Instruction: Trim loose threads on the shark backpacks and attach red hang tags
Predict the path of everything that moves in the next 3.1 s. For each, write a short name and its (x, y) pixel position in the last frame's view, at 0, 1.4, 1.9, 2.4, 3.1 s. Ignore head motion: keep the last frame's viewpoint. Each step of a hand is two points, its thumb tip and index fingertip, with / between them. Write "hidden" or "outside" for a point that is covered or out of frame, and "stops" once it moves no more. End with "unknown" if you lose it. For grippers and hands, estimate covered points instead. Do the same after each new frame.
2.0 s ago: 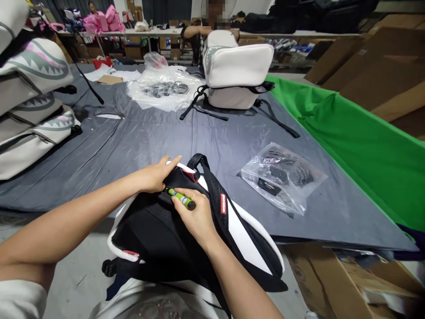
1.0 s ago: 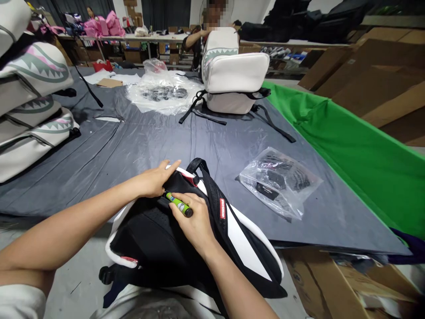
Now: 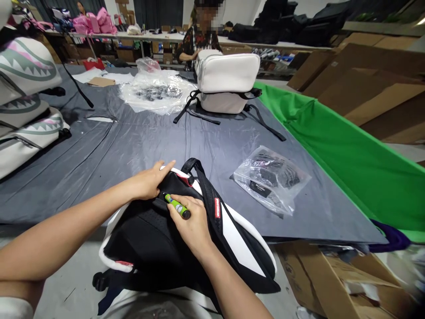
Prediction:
white backpack with black back panel: (186, 236) (188, 232) (173, 221) (183, 237) (166, 241)
green and black pen-shaped tool: (177, 206) (260, 191) hidden hidden (178, 196)
left hand: (155, 190)/(174, 161) (156, 191)/(174, 162) (157, 193)/(175, 162) (156, 193)/(175, 163) (145, 209)/(141, 182)
right hand: (170, 204)/(167, 197) (265, 190)/(262, 188) unknown

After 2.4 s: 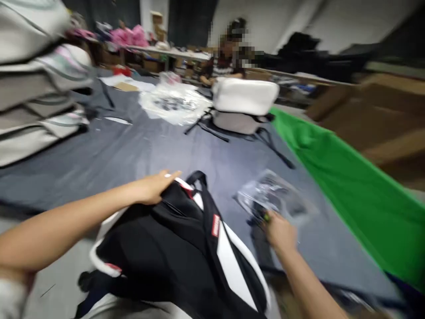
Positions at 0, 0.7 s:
white backpack with black back panel: (178, 248) (160, 248)
left hand: (159, 199)/(182, 173) (146, 212)/(147, 186)

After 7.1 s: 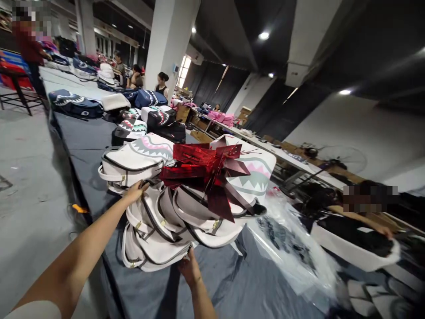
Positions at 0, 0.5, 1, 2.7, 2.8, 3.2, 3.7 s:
stack of white shark backpacks: (189, 213) (197, 229) (212, 236) hidden (229, 198) stops
bunch of red hang tags: (206, 173) (206, 173) (206, 173) outside outside outside outside
left hand: (148, 184)/(144, 181) (155, 207)/(149, 200) (163, 219)/(153, 209) unknown
right hand: (191, 243)/(183, 248) (214, 250)/(196, 248) (263, 254)/(256, 254) outside outside outside outside

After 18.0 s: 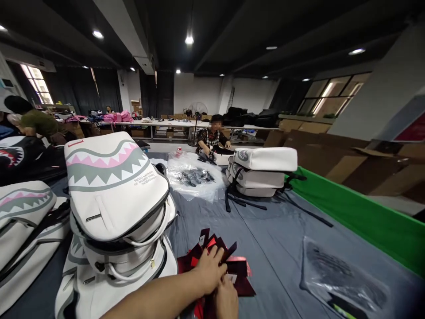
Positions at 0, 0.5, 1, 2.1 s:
bunch of red hang tags: (212, 270) (219, 278) (216, 285) (183, 277)
left hand: (220, 280)/(227, 264) (223, 266)/(223, 262) (222, 263)/(218, 262) (137, 281)/(141, 288)
right hand: (220, 283)/(213, 273) (225, 284)/(224, 292) (231, 284)/(227, 288) (161, 307)/(163, 290)

